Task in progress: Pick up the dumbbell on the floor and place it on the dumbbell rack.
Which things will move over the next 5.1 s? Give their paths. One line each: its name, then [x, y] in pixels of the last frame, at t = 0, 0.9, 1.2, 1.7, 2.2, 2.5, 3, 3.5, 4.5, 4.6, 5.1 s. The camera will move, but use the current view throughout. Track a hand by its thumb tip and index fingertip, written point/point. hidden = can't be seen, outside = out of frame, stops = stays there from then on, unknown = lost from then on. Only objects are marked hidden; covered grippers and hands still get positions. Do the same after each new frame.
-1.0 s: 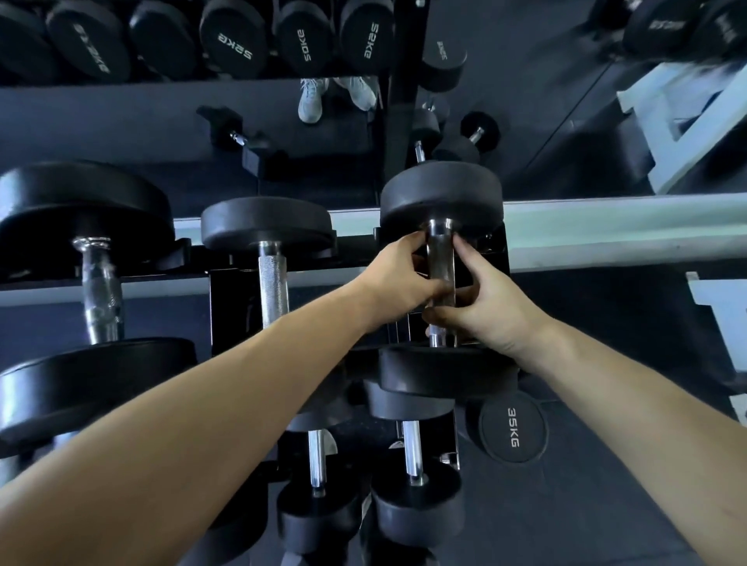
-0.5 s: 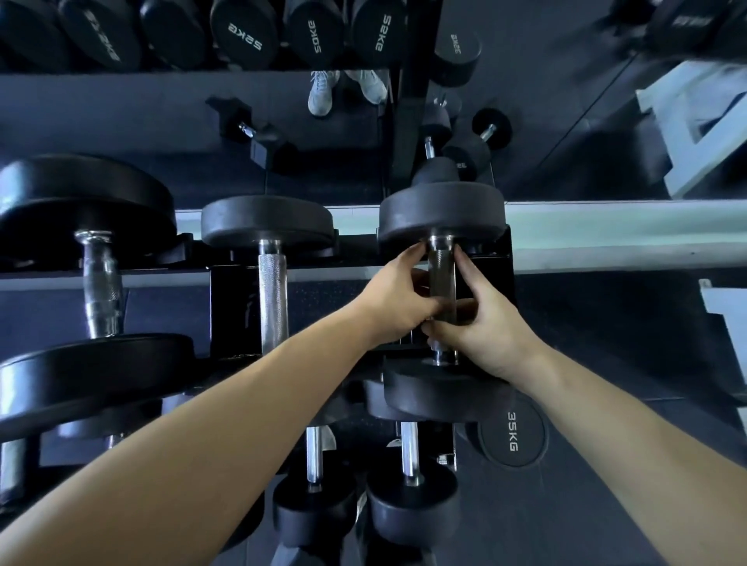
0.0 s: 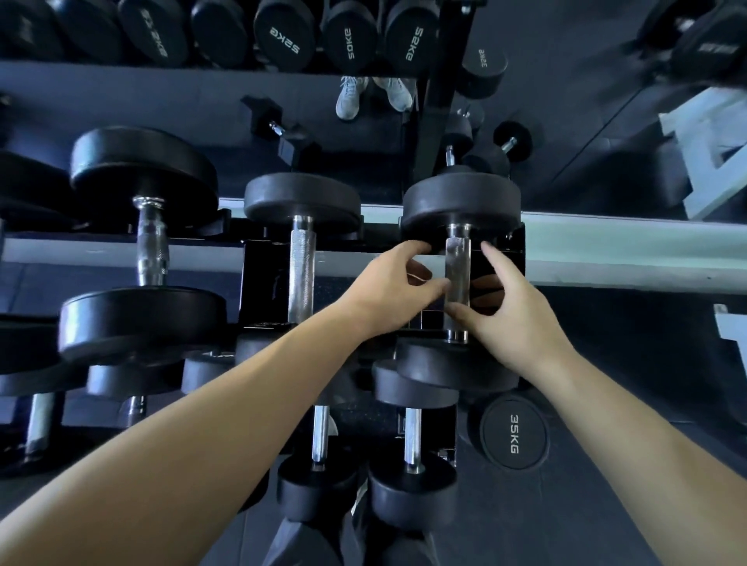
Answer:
glossy black dumbbell with contoured chrome handle: [151, 245] [151, 245] [151, 245] [151, 245] [152, 250] [154, 253] [140, 261] [136, 260] [139, 253] [135, 253] [122, 251]
left hand: [448, 279]/[431, 244] outside outside [117, 235]/[135, 228] [144, 245]/[168, 226] [145, 247]/[163, 230] [143, 256]/[162, 238] [143, 258]/[153, 245] [136, 256]/[157, 236] [126, 252]/[157, 234] [116, 256]/[137, 239]
right hand: [445, 305]/[477, 235] outside outside [122, 257]/[143, 194] [122, 282]/[163, 213] [143, 283]/[163, 213] [110, 290]/[148, 215] [94, 289]/[146, 214] [110, 257]/[151, 220] [115, 254]/[153, 223] [103, 252]/[138, 231]

